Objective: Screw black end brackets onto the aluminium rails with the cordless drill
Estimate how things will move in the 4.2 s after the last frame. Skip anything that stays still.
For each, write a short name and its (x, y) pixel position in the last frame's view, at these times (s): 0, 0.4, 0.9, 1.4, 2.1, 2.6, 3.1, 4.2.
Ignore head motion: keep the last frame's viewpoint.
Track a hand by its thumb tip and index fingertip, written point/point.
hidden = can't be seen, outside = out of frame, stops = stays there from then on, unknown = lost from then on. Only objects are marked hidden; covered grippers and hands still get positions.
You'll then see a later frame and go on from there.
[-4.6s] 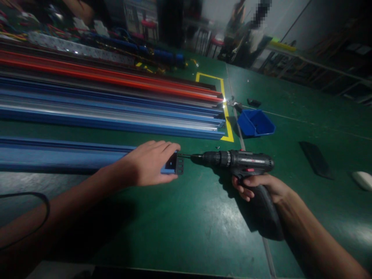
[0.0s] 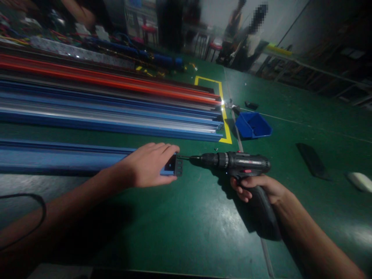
black cordless drill: (246, 168) (246, 168) (246, 168) (246, 168) (245, 158) stops
right hand: (243, 184)/(235, 184) (243, 184)/(235, 183) (243, 184)/(233, 183) (244, 184)/(233, 183) (249, 159)/(237, 173) (245, 170)/(239, 176) (245, 170)/(240, 174) (247, 173)/(236, 178)

